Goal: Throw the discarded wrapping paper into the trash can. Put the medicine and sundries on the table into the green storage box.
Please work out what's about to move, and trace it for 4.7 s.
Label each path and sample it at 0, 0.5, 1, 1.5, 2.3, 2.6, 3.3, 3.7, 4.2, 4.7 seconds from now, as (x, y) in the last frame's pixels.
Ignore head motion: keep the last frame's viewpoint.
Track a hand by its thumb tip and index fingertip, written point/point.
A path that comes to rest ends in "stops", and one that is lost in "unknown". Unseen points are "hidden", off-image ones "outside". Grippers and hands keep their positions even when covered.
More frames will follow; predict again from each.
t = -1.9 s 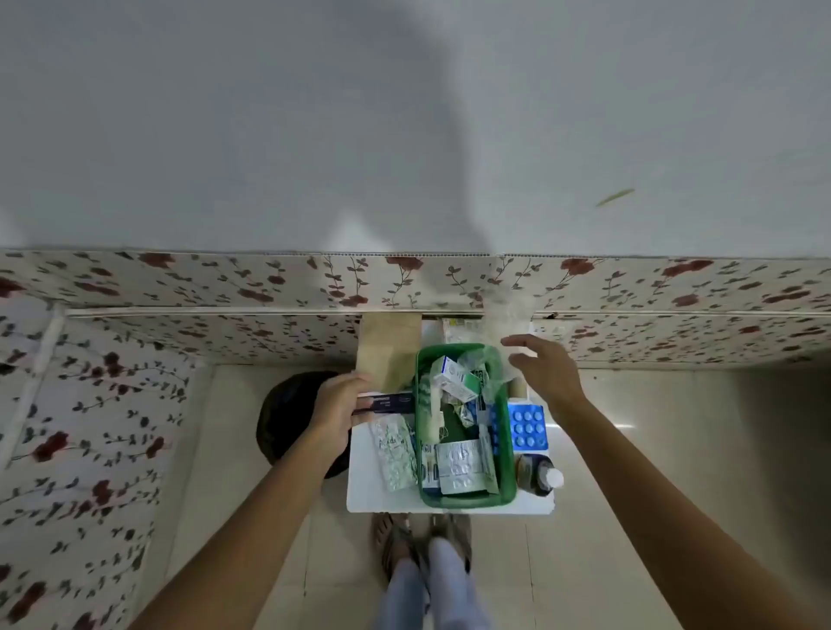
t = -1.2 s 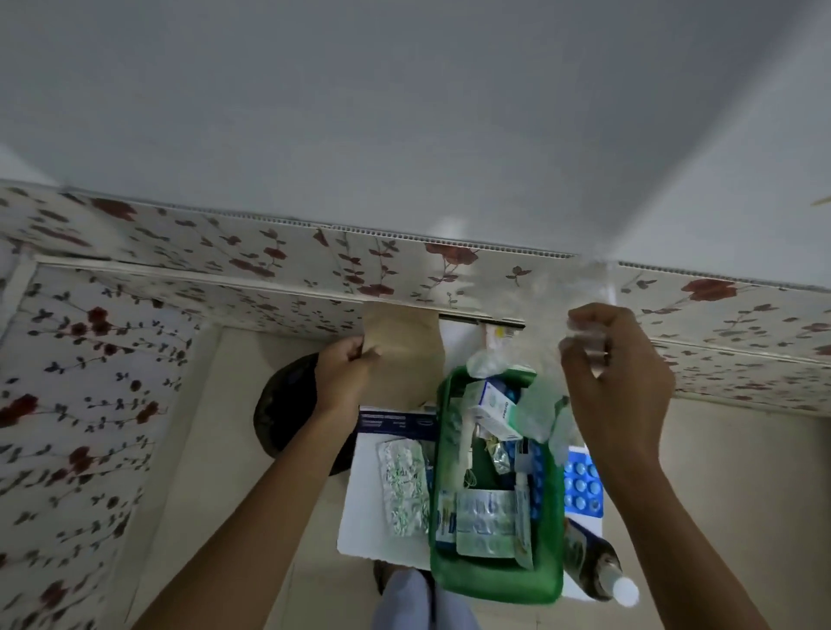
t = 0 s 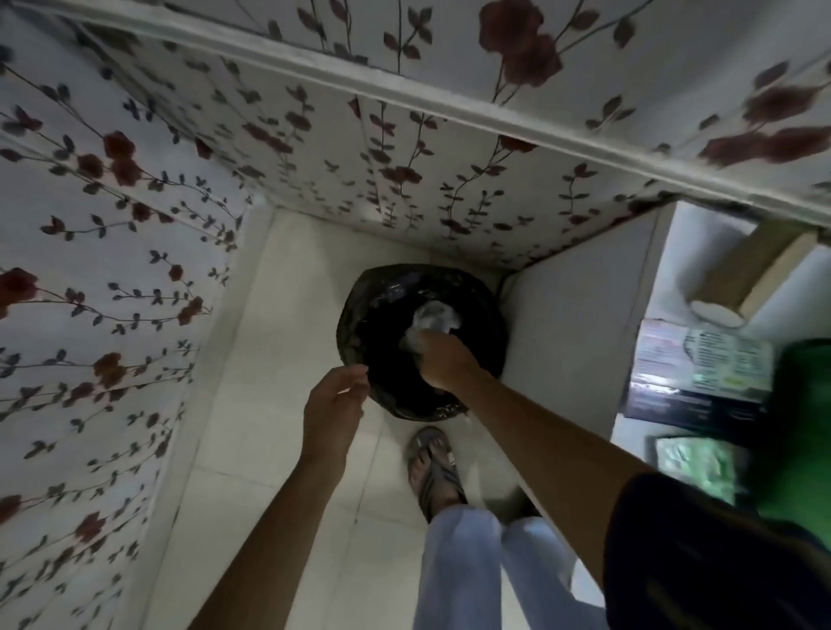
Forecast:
silver-green blister strips: (699, 468) (699, 468) (692, 506) (820, 540) outside outside hidden hidden hidden hidden
white and navy medicine packet: (701, 378) (701, 378) (701, 378) (701, 378) (750, 398) (766, 428) outside outside outside outside
left hand: (363, 386)/(372, 369) (509, 408)/(532, 392) (726, 526)/(649, 449) outside/(771, 462) (694, 375)/(664, 361) (671, 386)/(627, 358) outside outside outside outside
right hand: (424, 361)/(418, 335) (710, 430)/(673, 399) outside outside outside outside outside outside outside outside

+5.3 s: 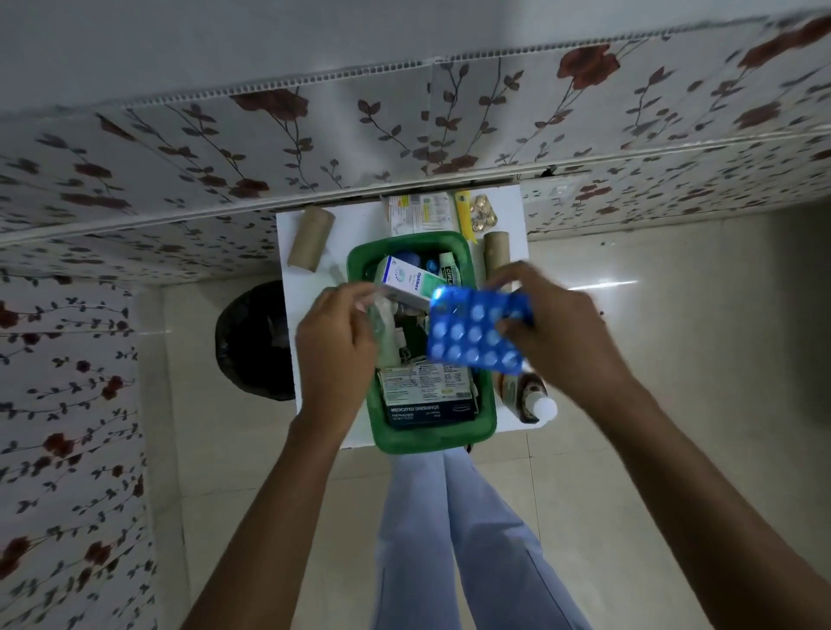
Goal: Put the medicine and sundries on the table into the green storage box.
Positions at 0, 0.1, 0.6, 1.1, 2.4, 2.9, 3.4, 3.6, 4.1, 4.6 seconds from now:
blue blister pack: (478, 330) (436, 373) (423, 382) (423, 382) hidden hidden hidden hidden hidden hidden
brown bandage roll: (310, 238) (310, 238) (315, 225) (283, 230) (430, 297) (462, 310) (444, 309) (438, 317) (429, 278) (441, 278)
yellow-topped cotton swab pack: (428, 213) (428, 213) (425, 214) (434, 195) (427, 388) stops
white and green medicine carton: (412, 282) (412, 282) (412, 282) (412, 282) (412, 282) (415, 277) (363, 277) (385, 291) (378, 278) (379, 275)
left hand: (350, 305)/(370, 285) (327, 291)/(344, 272) (329, 245)/(288, 225) (310, 232)/(297, 237) (463, 331)/(441, 294) (404, 296)/(390, 268) (377, 294)/(337, 284) (396, 311)/(363, 310) (414, 299)/(369, 298) (411, 296)/(382, 296)
right hand: (512, 314)/(493, 282) (464, 352)/(442, 329) (446, 190)/(465, 214) (442, 194)/(455, 195) (428, 279)/(437, 269) (450, 268)/(468, 248) (435, 263)/(454, 255) (423, 275)/(449, 261) (417, 247)/(443, 216) (503, 247)/(523, 236)

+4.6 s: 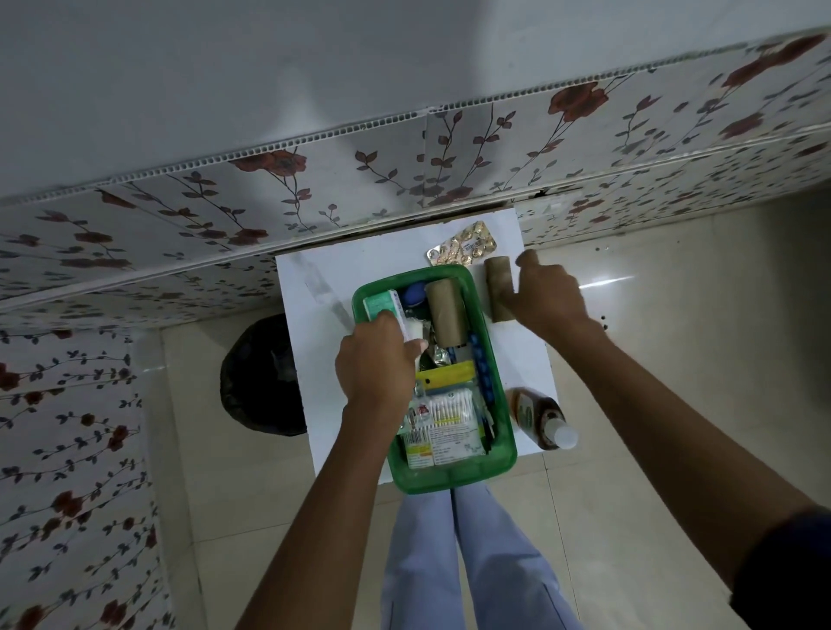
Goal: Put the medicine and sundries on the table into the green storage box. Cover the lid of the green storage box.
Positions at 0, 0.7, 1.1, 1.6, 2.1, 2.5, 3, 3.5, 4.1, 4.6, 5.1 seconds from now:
brown bandage roll: (447, 312) (447, 312) (447, 312) (447, 312) (447, 312) (447, 312) (447, 312) (447, 312) (447, 312) (346, 286) (409, 284)
brown bandage roll: (500, 287) (428, 337) (428, 337) (428, 337) (428, 337) (428, 337) (428, 337) (428, 337) (428, 337) (333, 320) (401, 311)
yellow-topped cotton swab pack: (441, 417) (441, 417) (441, 417) (441, 417) (441, 417) (441, 417) (441, 417) (441, 417) (441, 417) (364, 417) (424, 404)
gold pill blister pack: (461, 244) (461, 244) (452, 237) (412, 417) (425, 438) (423, 449) (418, 443) (414, 439) (414, 439) (330, 421) (396, 403)
white and green medicine carton: (386, 312) (397, 318) (392, 322) (392, 322) (392, 322) (392, 322) (392, 322) (392, 322) (392, 322) (289, 304) (367, 296)
brown bottle with white cap: (540, 418) (540, 418) (540, 418) (536, 420) (533, 422) (511, 357) (471, 392) (470, 386) (472, 388) (383, 369) (442, 359)
green storage box: (435, 378) (435, 378) (435, 378) (435, 378) (435, 378) (435, 378) (435, 378) (435, 378) (436, 380) (339, 356) (410, 346)
green lid with yellow label: hidden hidden hidden hidden hidden hidden hidden hidden hidden (448, 366) (454, 273)
left hand: (420, 331)/(391, 333) (394, 307)/(385, 308) (367, 325)/(347, 296) (337, 372)/(339, 340) (401, 407)/(418, 382) (409, 371)/(426, 369) (448, 402)/(438, 359) (356, 384)/(342, 347) (372, 394)/(370, 356) (282, 387)/(275, 348) (356, 365)/(349, 327)
right hand: (506, 273)/(525, 260) (458, 271)/(478, 243) (482, 239)/(485, 243) (432, 391)/(429, 376) (547, 434)/(537, 389) (532, 383)/(556, 307) (496, 432)/(477, 404) (453, 390)/(495, 325) (513, 330)/(496, 348) (486, 361)/(491, 351) (475, 315)/(499, 307)

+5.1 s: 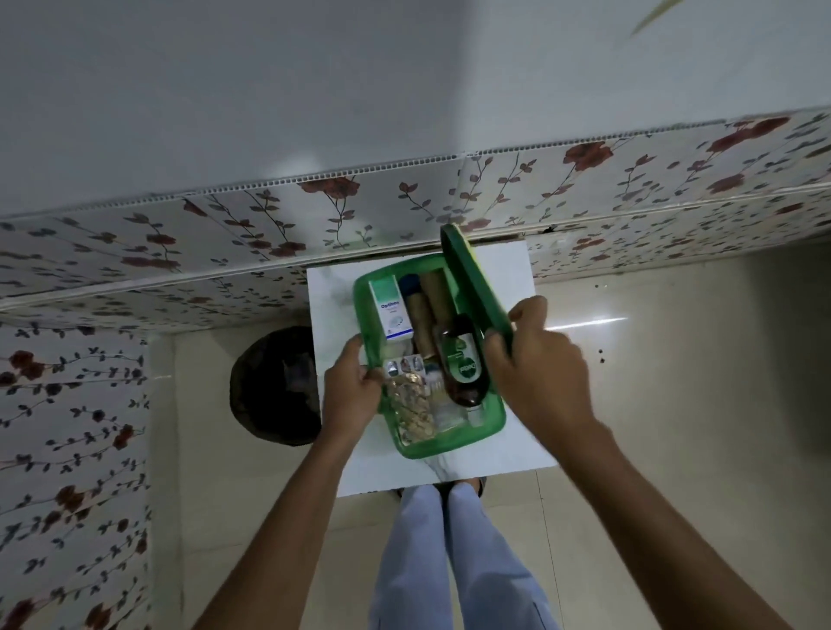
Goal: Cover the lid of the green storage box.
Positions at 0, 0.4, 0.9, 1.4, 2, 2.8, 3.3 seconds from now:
green lid with yellow label: (476, 288) (443, 344) (431, 352) stops
left hand: (377, 370)/(372, 335) (365, 331)/(381, 326) (384, 333)/(371, 306) (387, 339)/(380, 319) (364, 281)/(365, 280) (380, 354)/(383, 370) (392, 401)/(394, 408)
right hand: (494, 325)/(514, 320) (448, 372)/(460, 326) (442, 362)/(457, 297) (452, 352)/(454, 295) (449, 237)/(454, 262) (482, 337)/(483, 338) (484, 399)/(501, 391)

